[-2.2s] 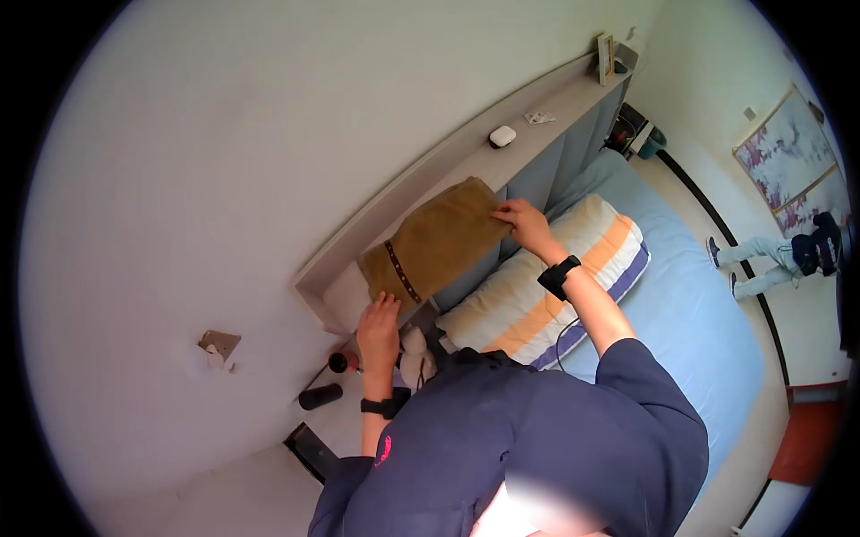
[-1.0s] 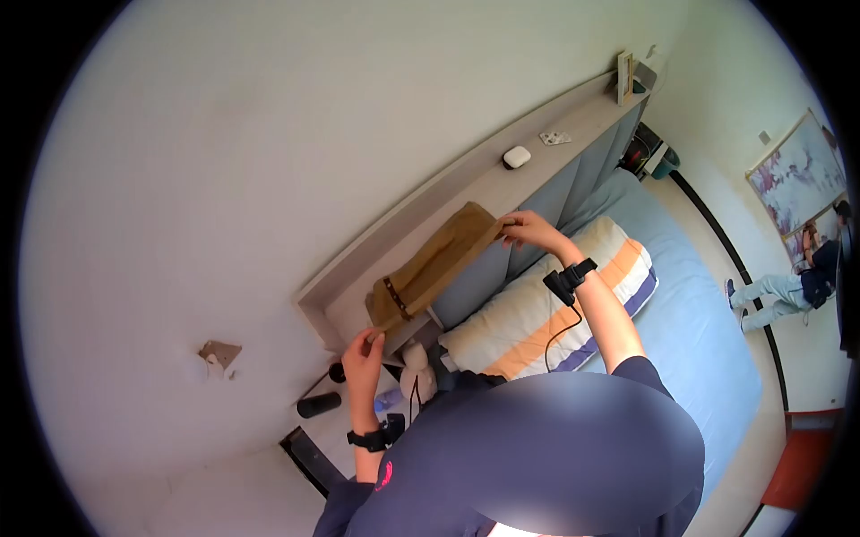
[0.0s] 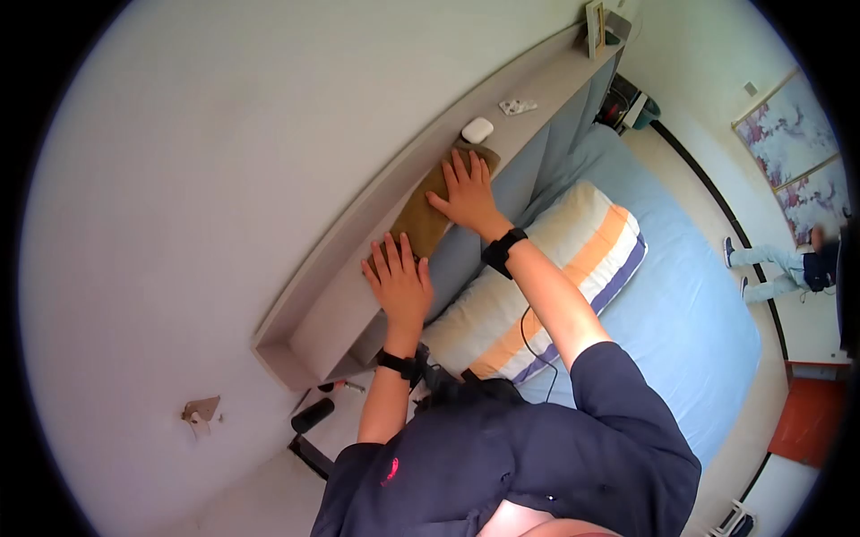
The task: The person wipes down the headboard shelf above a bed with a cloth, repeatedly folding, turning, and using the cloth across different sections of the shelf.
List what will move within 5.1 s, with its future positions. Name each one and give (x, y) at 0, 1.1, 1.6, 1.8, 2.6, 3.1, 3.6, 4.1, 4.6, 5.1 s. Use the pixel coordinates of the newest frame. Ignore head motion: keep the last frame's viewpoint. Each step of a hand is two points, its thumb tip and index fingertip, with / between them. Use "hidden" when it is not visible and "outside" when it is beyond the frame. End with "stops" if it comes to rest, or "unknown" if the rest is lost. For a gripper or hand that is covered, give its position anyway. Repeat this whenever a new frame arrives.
brown cloth: (435, 211) (398, 242) stops
white earbud case: (477, 130) (472, 129) (485, 139) (484, 141) (484, 128) (499, 127) (482, 129) (469, 137) (472, 137) (469, 131)
left hand: (419, 259)/(400, 236) (360, 309)/(346, 288) stops
right hand: (429, 195)/(446, 159) (459, 142)/(475, 113) (475, 152)/(487, 125) (475, 153)/(484, 123) (472, 136)/(478, 117) (512, 118)/(493, 112) (471, 139)/(477, 117) (462, 146)/(465, 121) (463, 147)/(476, 122) (460, 144)/(472, 115)

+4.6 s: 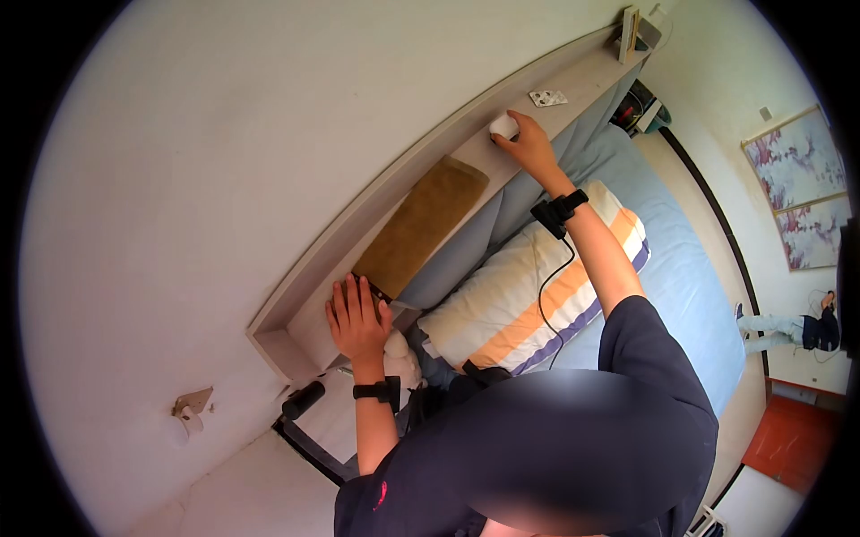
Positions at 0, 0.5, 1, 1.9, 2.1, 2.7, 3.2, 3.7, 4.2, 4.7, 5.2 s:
brown cloth: (418, 230) (418, 228) (418, 230) (456, 190) (452, 195) (381, 335) (365, 376) (368, 359) (372, 340) (385, 333) (376, 385)
left hand: (376, 299)/(361, 278) (375, 299)/(361, 278) (374, 297)/(360, 277) (444, 235)/(430, 214) (448, 236)/(432, 214) (374, 375)/(364, 360) (357, 427)/(349, 404) (361, 398)/(361, 380) (361, 360)/(356, 343) (375, 361)/(365, 336) (334, 425)/(334, 398)
right hand: (494, 135)/(509, 111) (490, 131)/(505, 103) (484, 170)/(473, 150) (469, 190)/(472, 158) (466, 186)/(470, 161) (396, 328)/(408, 317) (384, 334)/(368, 332) (374, 322)/(357, 324) (397, 289)/(377, 283) (405, 304)/(381, 299) (423, 365)/(430, 338)

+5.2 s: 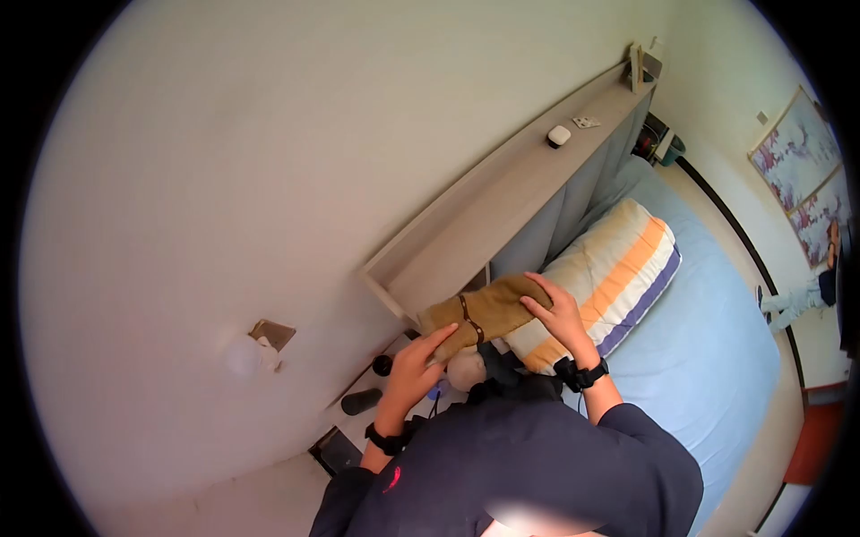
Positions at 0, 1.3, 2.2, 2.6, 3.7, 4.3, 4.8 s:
brown cloth: (484, 313) (394, 307) (475, 359) (477, 353) (480, 339) (497, 342) (501, 330)
left hand: (438, 357)/(446, 322) (389, 332)/(378, 318) (485, 373)/(474, 354) (482, 350)/(471, 354) (476, 343)/(469, 338) (454, 335)/(465, 337) (469, 346)/(470, 328)
right hand: (523, 298)/(528, 273) (402, 327)/(407, 291) (481, 347)/(469, 351) (488, 342)/(474, 345) (489, 338)/(496, 348) (535, 316)/(524, 308) (542, 321)/(547, 325)

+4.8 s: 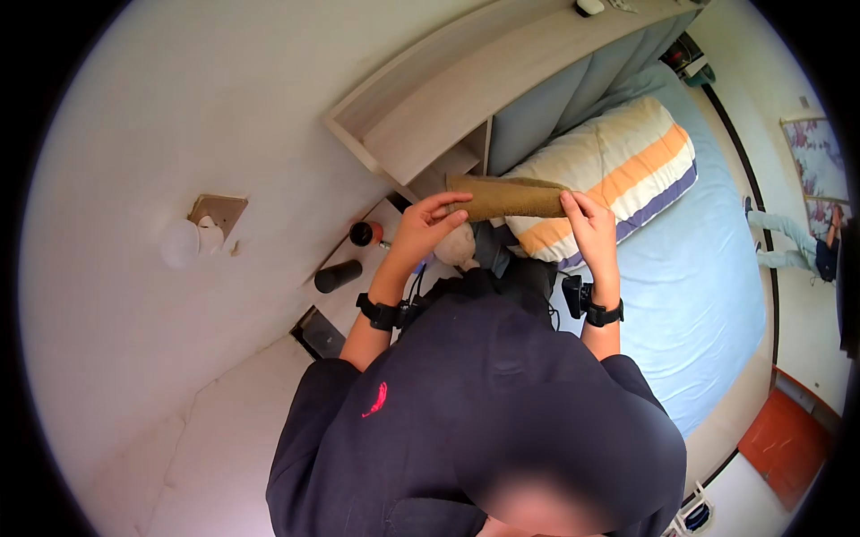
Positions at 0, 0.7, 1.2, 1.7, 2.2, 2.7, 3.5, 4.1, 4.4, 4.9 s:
brown cloth: (507, 199) (430, 130) (419, 135) (424, 147) (449, 195) (337, 131) (437, 166) (449, 109) (505, 66) (546, 43)
left hand: (464, 214)/(467, 191) (448, 182)/(423, 142) (445, 178)/(401, 144) (435, 171)/(412, 144) (372, 235)/(359, 212) (341, 148)/(325, 130) (429, 217)/(414, 191) (483, 163)/(455, 119) (533, 118)/(517, 73) (572, 86)/(560, 48)
right hand: (559, 195)/(562, 202) (418, 142)/(402, 117) (399, 148)/(389, 141) (408, 154)/(393, 146) (513, 158)/(514, 137) (348, 163)/(339, 137) (458, 167)/(447, 144) (443, 127)/(433, 111) (499, 84)/(490, 69) (539, 55)/(532, 42)

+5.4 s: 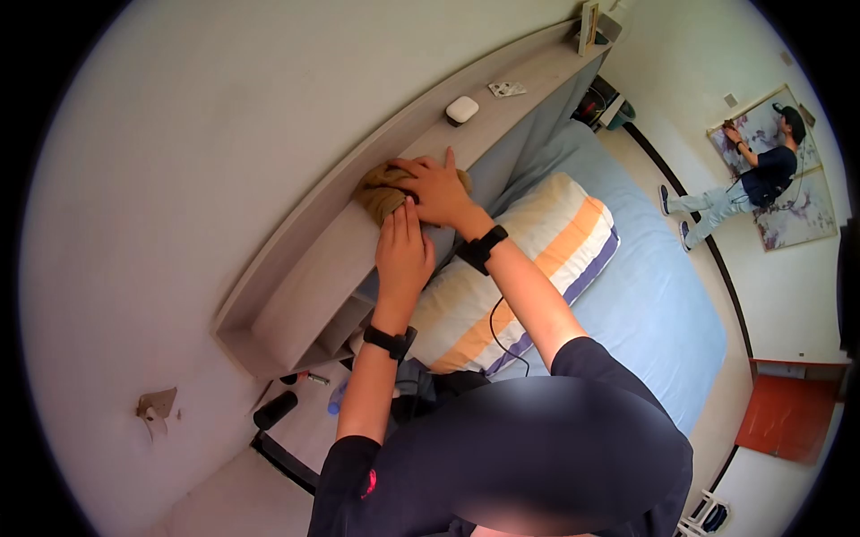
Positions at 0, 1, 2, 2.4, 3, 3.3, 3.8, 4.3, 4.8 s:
brown cloth: (398, 191) (418, 178) (347, 327) (353, 408) (252, 458) (211, 398) (215, 347) stops
left hand: (422, 233)/(408, 199) (424, 230)/(414, 187) (351, 357)/(327, 327) (306, 407)/(282, 383) (199, 440)/(176, 440) (219, 432)/(209, 426) (226, 359)/(226, 336) unknown
right hand: (402, 202)/(396, 186) (435, 169)/(436, 153) (373, 324)/(361, 299) (402, 396)/(395, 366) (337, 452)/(323, 467) (297, 416)/(274, 404) (241, 371)/(228, 350) (230, 371)/(214, 352) (236, 372)/(220, 353)

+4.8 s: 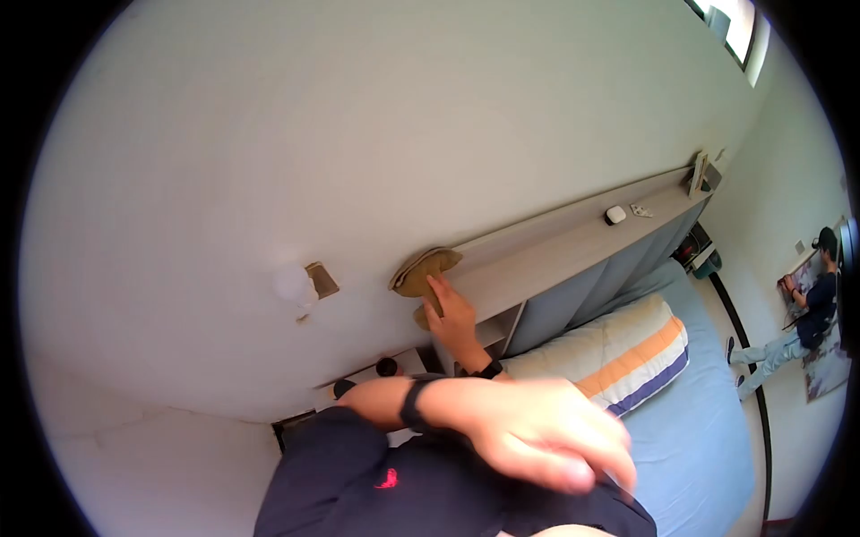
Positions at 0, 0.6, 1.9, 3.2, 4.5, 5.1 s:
brown cloth: (425, 275) (435, 303) (558, 369) (530, 267) (531, 281) (539, 269)
left hand: (583, 466)/(613, 463) (448, 330)/(421, 300) (548, 356)/(558, 347) (486, 316)/(495, 306) (485, 288)/(482, 269) (522, 295)/(504, 272)
right hand: (426, 301)/(433, 276) (445, 335)/(445, 311) (551, 371)/(562, 352) (597, 277)/(594, 259) (584, 253)/(586, 229) (533, 260)/(566, 239)

